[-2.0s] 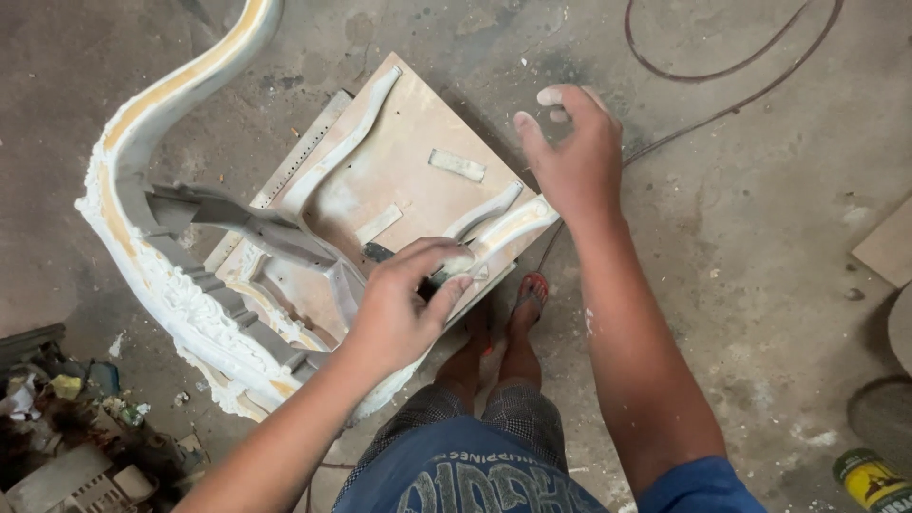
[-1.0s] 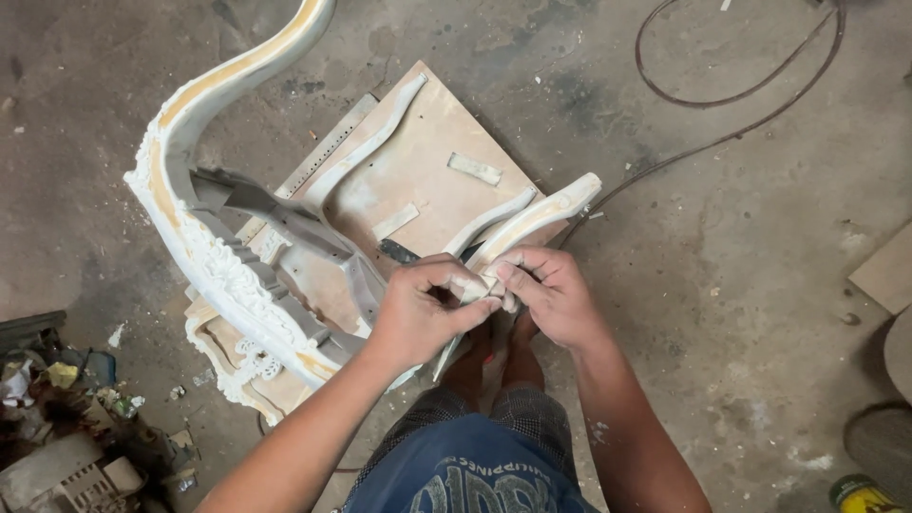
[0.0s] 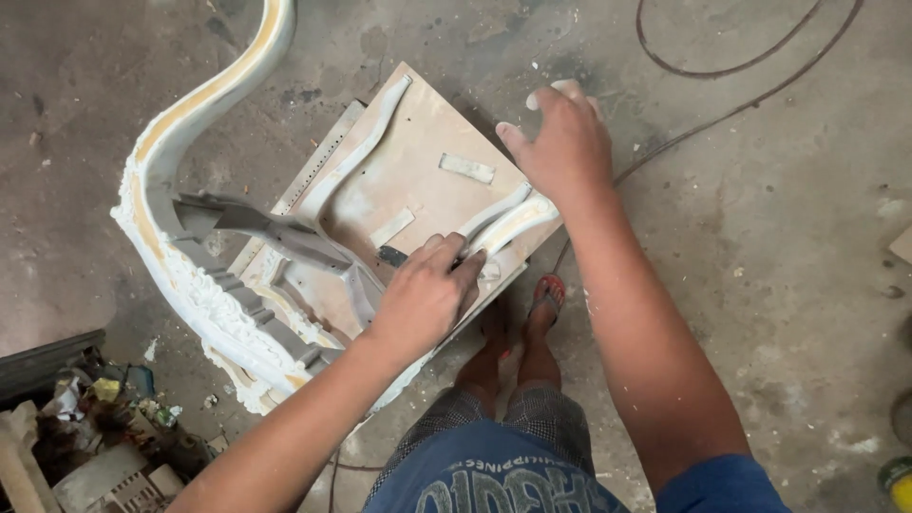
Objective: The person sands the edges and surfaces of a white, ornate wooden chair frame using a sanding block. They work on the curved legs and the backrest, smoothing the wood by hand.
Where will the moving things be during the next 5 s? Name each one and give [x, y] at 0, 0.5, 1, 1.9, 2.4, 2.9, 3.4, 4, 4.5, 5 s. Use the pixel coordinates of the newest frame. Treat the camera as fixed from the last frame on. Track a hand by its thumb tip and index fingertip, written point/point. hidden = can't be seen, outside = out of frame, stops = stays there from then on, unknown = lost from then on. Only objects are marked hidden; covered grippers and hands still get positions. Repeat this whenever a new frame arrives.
folded strip of worn sandpaper: [466, 259] [494, 232] [492, 234] [500, 225] [497, 226] [480, 255] [473, 260] [417, 351] [570, 157] [540, 225]
left hand: [471, 282]/[480, 254] [504, 255]/[511, 227] [495, 258]/[505, 233] [508, 250]/[516, 224] [500, 251]/[514, 230] [482, 278]/[488, 250] [467, 283]/[476, 273] [409, 353]/[390, 348] [556, 271]/[525, 222] [564, 269]/[511, 253]
right hand: [502, 126]/[533, 111] [508, 128]/[533, 114] [506, 129]/[533, 115] [511, 127]/[537, 115] [511, 125]/[538, 116] [511, 126]/[537, 117] [507, 125]/[534, 113] [467, 426]/[466, 406] [579, 172]/[567, 148] [547, 234]/[543, 224]

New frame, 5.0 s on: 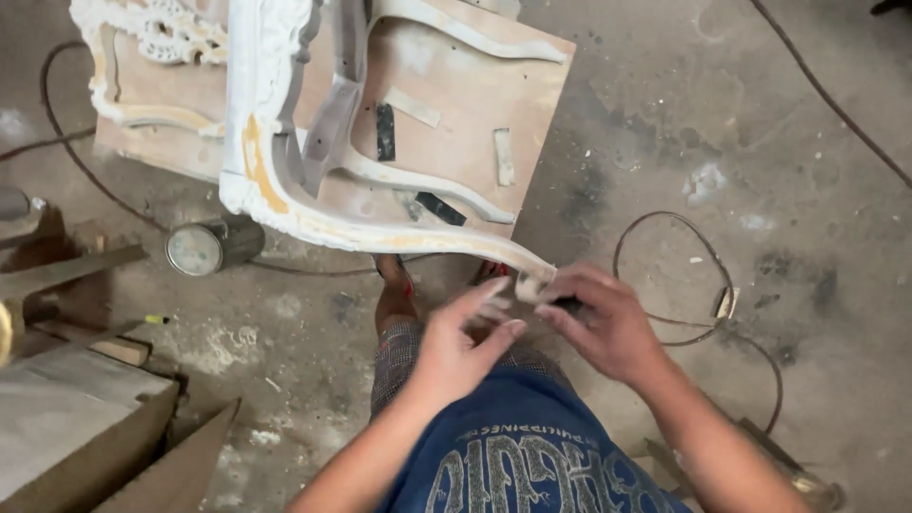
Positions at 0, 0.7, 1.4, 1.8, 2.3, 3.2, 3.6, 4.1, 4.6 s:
folded strip of worn sandpaper: [544, 295] [525, 299] [521, 262] [492, 246] [500, 246] [486, 241] [473, 238] [544, 234] [547, 232]
left hand: [523, 331]/[510, 283] [535, 302]/[534, 314] [392, 259]/[379, 225] [396, 265]/[365, 191] [391, 261]/[363, 206] [394, 260]/[358, 210] [394, 261]/[354, 214] [394, 261]/[345, 214] [435, 281]/[444, 228]
right hand: [542, 305]/[545, 296] [538, 314]/[531, 284] [524, 273]/[525, 260] [493, 260]/[491, 244] [502, 262]/[503, 253] [482, 259]/[490, 255] [472, 262]/[480, 257] [532, 252]/[524, 227] [548, 241]/[535, 218]

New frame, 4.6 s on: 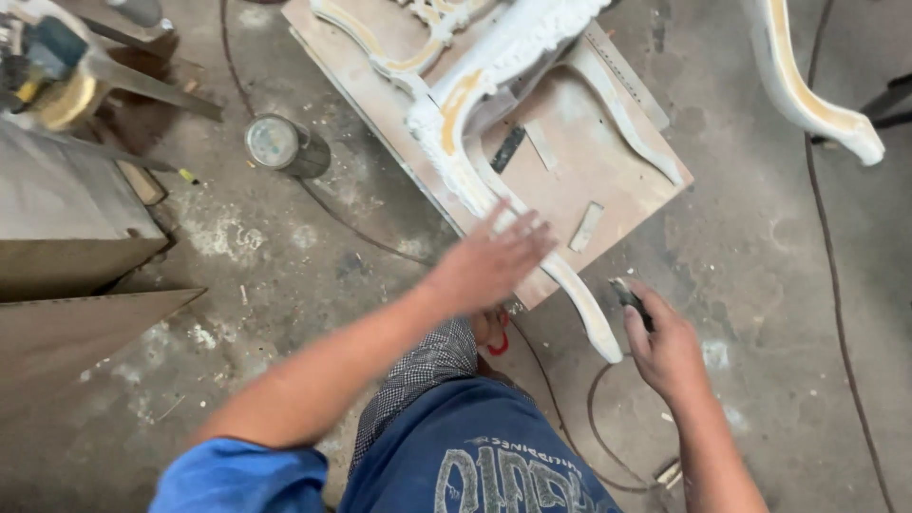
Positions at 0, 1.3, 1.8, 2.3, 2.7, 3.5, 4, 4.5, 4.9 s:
folded strip of worn sandpaper: [630, 299] [487, 196] [469, 179] [468, 169] [470, 168] [445, 138] [472, 159] [455, 147] [453, 146]
left hand: [513, 283]/[552, 245] [437, 188]/[481, 92] stops
right hand: [628, 306]/[624, 283] [472, 206]/[489, 177] [458, 183]/[471, 171] [458, 175]/[465, 167] [455, 170]/[472, 157] [441, 151]/[446, 141] [469, 167]/[472, 150] [457, 156]/[456, 151] [454, 157]/[454, 151]

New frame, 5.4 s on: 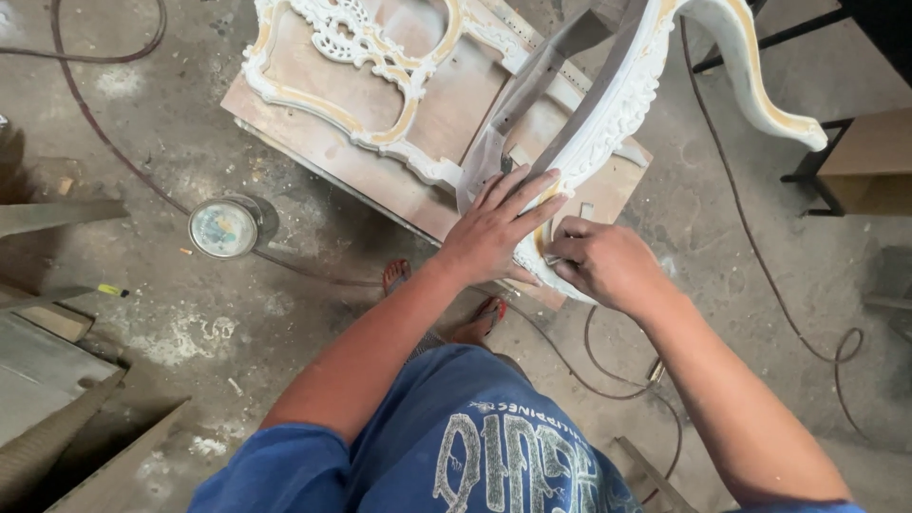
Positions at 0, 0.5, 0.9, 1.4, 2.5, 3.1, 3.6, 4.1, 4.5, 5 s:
folded strip of worn sandpaper: [554, 256] [565, 249] [569, 303] [565, 304] [575, 314] [562, 306] [564, 306] [572, 318] [651, 282] [627, 258]
left hand: [533, 281]/[570, 198] [532, 282]/[570, 199] [533, 279]/[568, 198] [530, 276]/[567, 198] [532, 278]/[567, 198] [531, 275]/[567, 199] [529, 276]/[567, 197] [529, 281]/[562, 198] [549, 316]/[544, 291] [550, 330]/[547, 293]
right hand: [556, 265]/[552, 256] [556, 257]/[553, 239] [551, 255]/[566, 259] [551, 258]/[561, 261] [549, 276]/[559, 278] [554, 255]/[562, 259] [553, 256]/[561, 259] [552, 264]/[561, 269] [640, 283]/[654, 267] [608, 267]/[603, 237]

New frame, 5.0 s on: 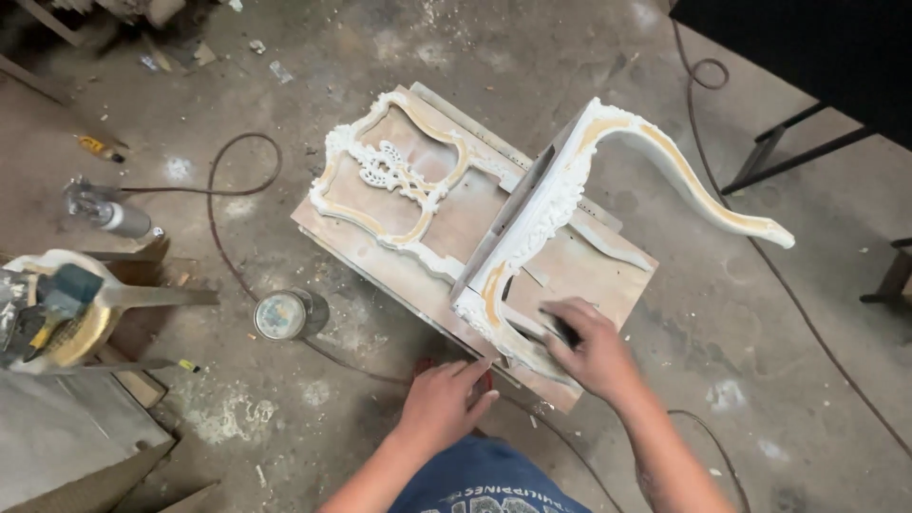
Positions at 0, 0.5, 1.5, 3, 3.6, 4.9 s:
folded strip of worn sandpaper: [561, 328] [515, 280] [508, 305] [502, 296] [508, 291] [516, 278]
left hand: [494, 393]/[494, 359] [453, 322]/[439, 288] [466, 279]/[475, 265] [464, 279]/[471, 260] [460, 278]/[465, 258] [465, 278]/[471, 249]
right hand: [544, 335]/[540, 309] [502, 289]/[512, 260] [489, 303]/[507, 306] [491, 294]/[504, 301] [490, 294]/[507, 297] [511, 272]/[516, 281]

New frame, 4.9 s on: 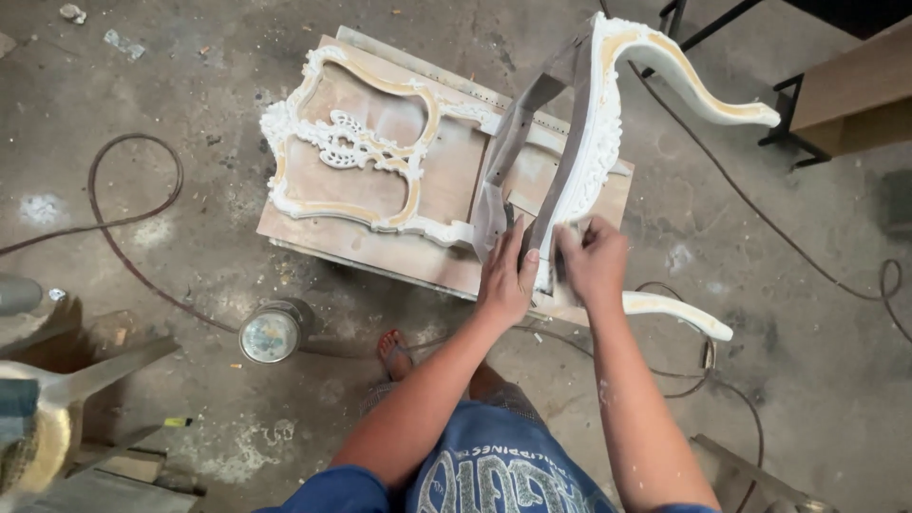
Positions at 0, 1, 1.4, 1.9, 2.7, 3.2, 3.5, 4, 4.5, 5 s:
folded strip of worn sandpaper: [573, 232] [572, 246] [570, 248] [573, 245] [570, 232] [574, 243] [575, 234] [572, 245] [573, 254] [674, 279]
left hand: [538, 251]/[523, 217] [539, 245]/[519, 215] [538, 249]/[516, 218] [537, 246]/[517, 218] [537, 245]/[516, 217] [537, 245]/[514, 216] [538, 242]/[512, 214] [538, 243]/[506, 213] [544, 249]/[523, 211] [577, 297]/[562, 258]
right hand: [567, 227]/[572, 235] [556, 258]/[562, 246] [552, 259]/[558, 249] [550, 257]/[563, 254] [555, 243]/[563, 235] [556, 247]/[564, 244] [556, 242]/[569, 239] [555, 252]/[567, 250] [556, 262]/[564, 257] [676, 254]/[680, 252]

